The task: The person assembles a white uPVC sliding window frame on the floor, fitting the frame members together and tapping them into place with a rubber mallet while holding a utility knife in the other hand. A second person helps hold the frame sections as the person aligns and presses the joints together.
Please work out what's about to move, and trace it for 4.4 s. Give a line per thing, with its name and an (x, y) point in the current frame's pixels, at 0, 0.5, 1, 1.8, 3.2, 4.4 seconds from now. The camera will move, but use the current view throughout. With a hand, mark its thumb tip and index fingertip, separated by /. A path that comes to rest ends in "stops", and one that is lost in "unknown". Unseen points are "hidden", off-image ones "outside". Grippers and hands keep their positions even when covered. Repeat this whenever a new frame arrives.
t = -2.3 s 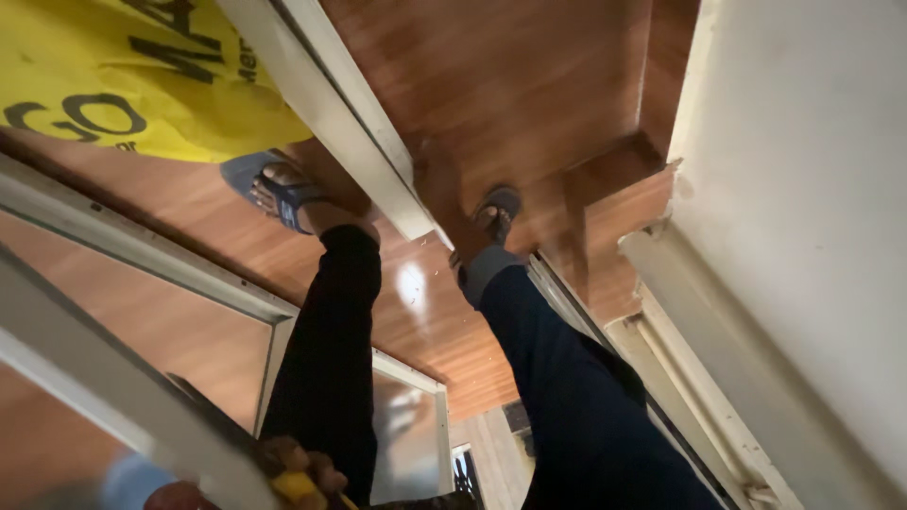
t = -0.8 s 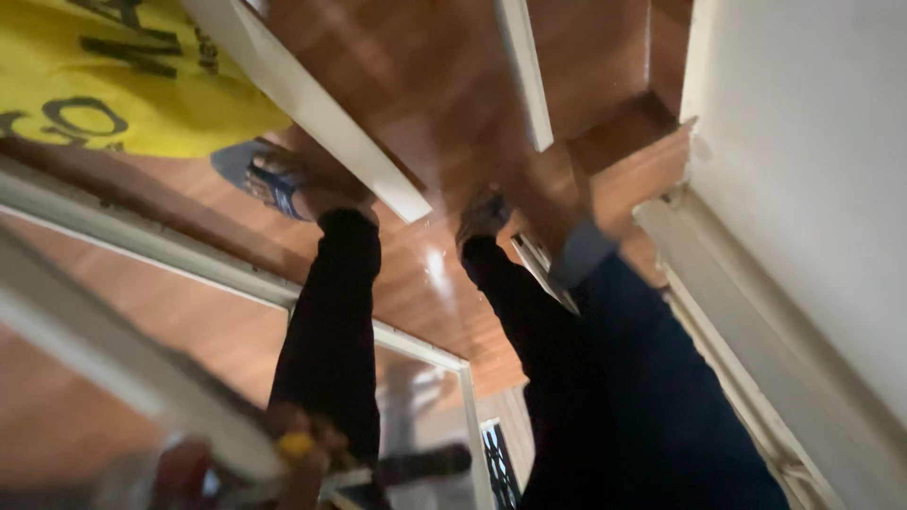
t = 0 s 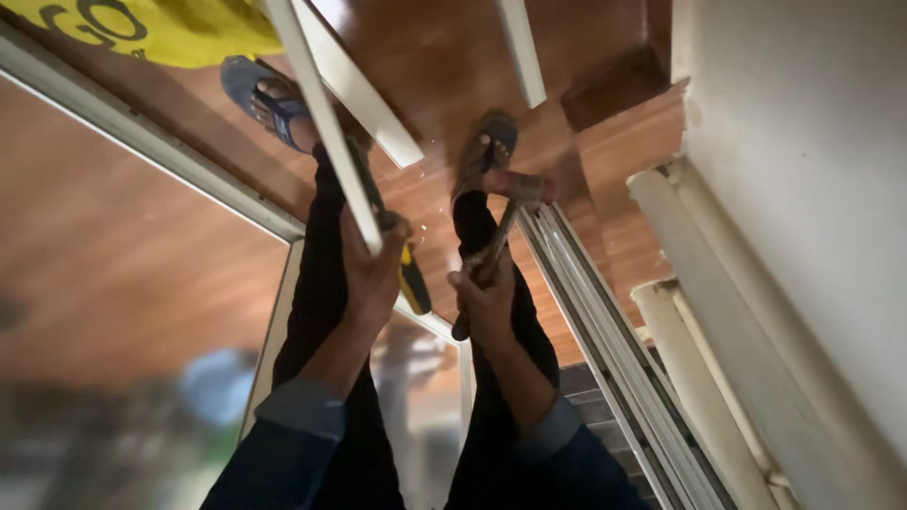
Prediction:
white uPVC beading strip: (320, 113) (372, 82) (478, 61) (487, 62) stops
red-headed mallet: (499, 238) (531, 240) (580, 248) (566, 206) (631, 155) (631, 155)
yellow-handled chisel: (397, 248) (503, 231) (544, 245) (545, 204) (606, 197) (606, 197)
frosted glass pane: (418, 397) (418, 397) (418, 397) (418, 397) (418, 397) outside
left hand: (401, 229)/(373, 200) (425, 176)/(386, 163) (511, 86)/(469, 60) (417, 263)/(395, 245) (443, 245)/(434, 231) (400, 471)/(397, 473)
right hand: (450, 272)/(472, 260) (481, 258)/(491, 246) (524, 270)/(531, 264) (527, 216)/(538, 205) (590, 228)/(589, 230) outside

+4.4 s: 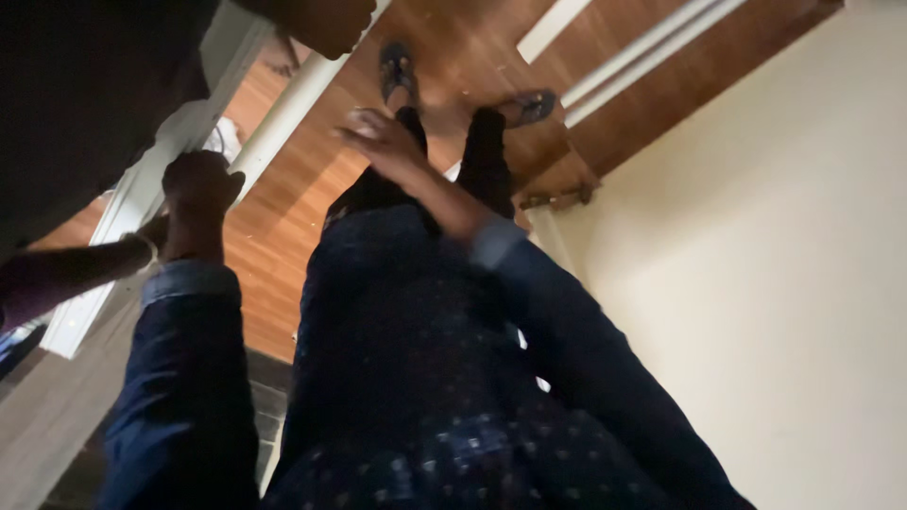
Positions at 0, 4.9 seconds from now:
frosted glass pane: (85, 382) outside
left hand: (247, 175)/(225, 174) outside

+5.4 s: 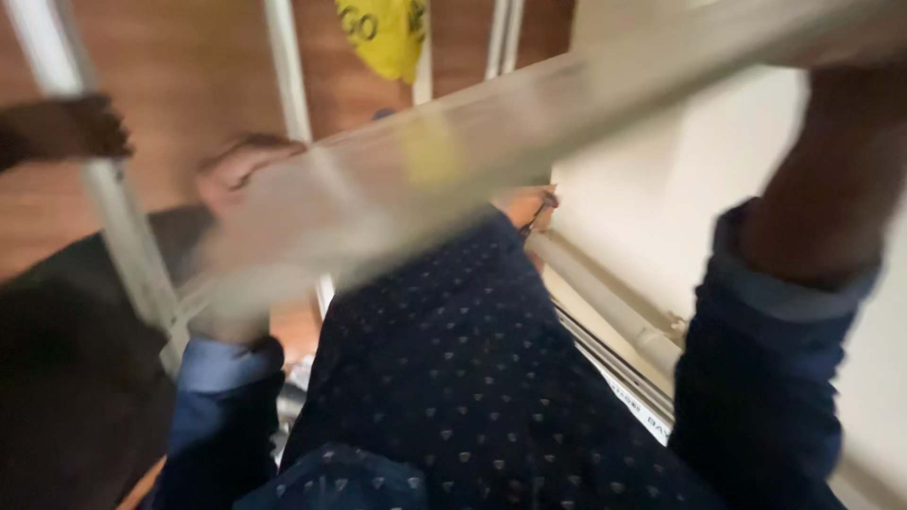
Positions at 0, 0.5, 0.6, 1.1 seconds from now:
frosted glass pane: (475, 149) (380, 45) (374, 36) outside
left hand: (290, 165)/(281, 143) (239, 98)/(184, 78) (226, 81)/(180, 55) outside

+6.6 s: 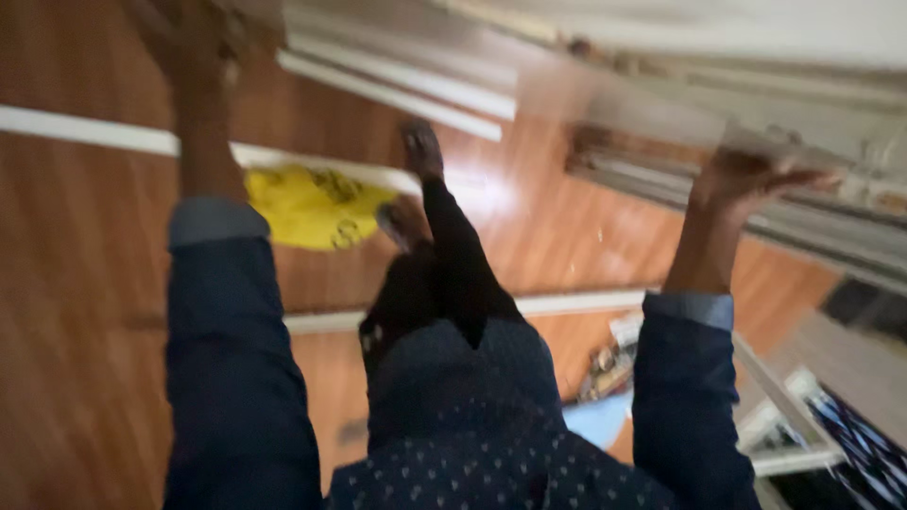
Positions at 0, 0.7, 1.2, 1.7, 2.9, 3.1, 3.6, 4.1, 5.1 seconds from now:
red-headed mallet: hidden (602, 109) (602, 109) (602, 109) (602, 109) (602, 109) (605, 78) (598, 230) (491, 208)
yellow-handled chisel: hidden hidden hidden hidden (593, 109) (593, 109) (604, 108) (584, 241) outside
frosted glass pane: (524, 71) (472, 8) outside outside stops
left hand: outside outside outside (379, 299)/(355, 274) (470, 341)/(464, 336) (544, 320)/(536, 303) (552, 376)/(547, 377) (561, 303)/(549, 290) outside
right hand: (854, 176)/(837, 97) (896, 76)/(825, 55) outside/(815, 45) (832, 107)/(810, 83) (590, 212)/(587, 182) (586, 162)/(592, 131) (574, 104)/(583, 92) (565, 232)/(569, 241) (484, 230)/(489, 221)

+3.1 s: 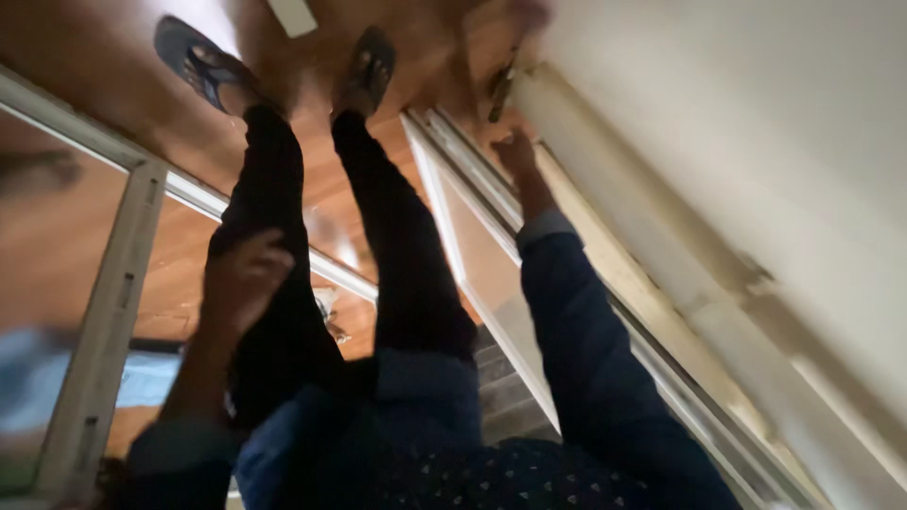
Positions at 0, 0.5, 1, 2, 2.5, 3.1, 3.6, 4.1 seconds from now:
red-headed mallet: (510, 68) (513, 75) (435, 218) (397, 64) (128, 38) hidden hidden hidden
yellow-handled chisel: (497, 88) (495, 101) (414, 212) hidden hidden hidden hidden hidden
left hand: (280, 268)/(282, 237) (209, 341)/(198, 337) (329, 265)/(330, 238) unknown
right hand: (473, 132)/(498, 109) (480, 66)/(490, 66) (402, 183)/(394, 197) (366, 73)/(375, 72) (106, 53)/(147, 81) unknown

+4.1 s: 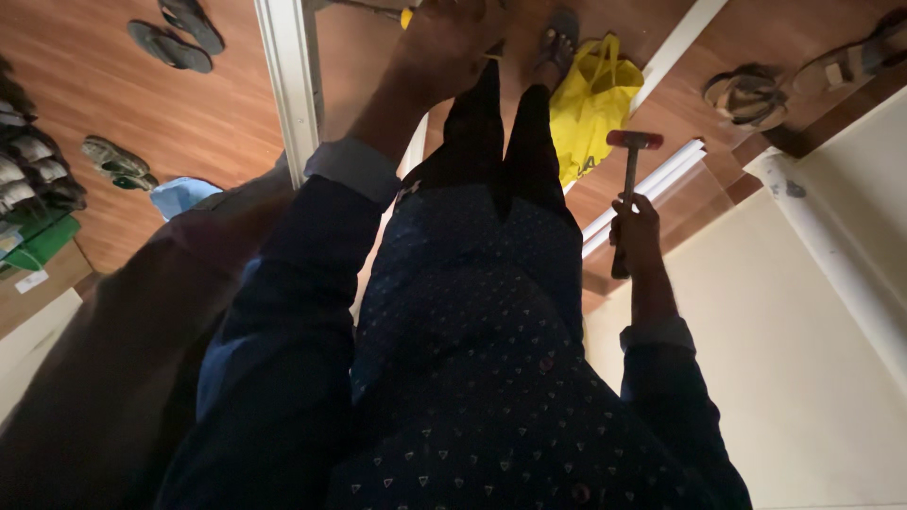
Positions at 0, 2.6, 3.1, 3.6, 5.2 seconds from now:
red-headed mallet: (628, 191) (622, 124) (636, 88) (617, 54) outside
yellow-handled chisel: (408, 17) hidden outside hidden (448, 40)
right hand: (616, 204)/(617, 198) (605, 163)/(602, 146) (587, 117)/(584, 132) (612, 74)/(606, 85) outside

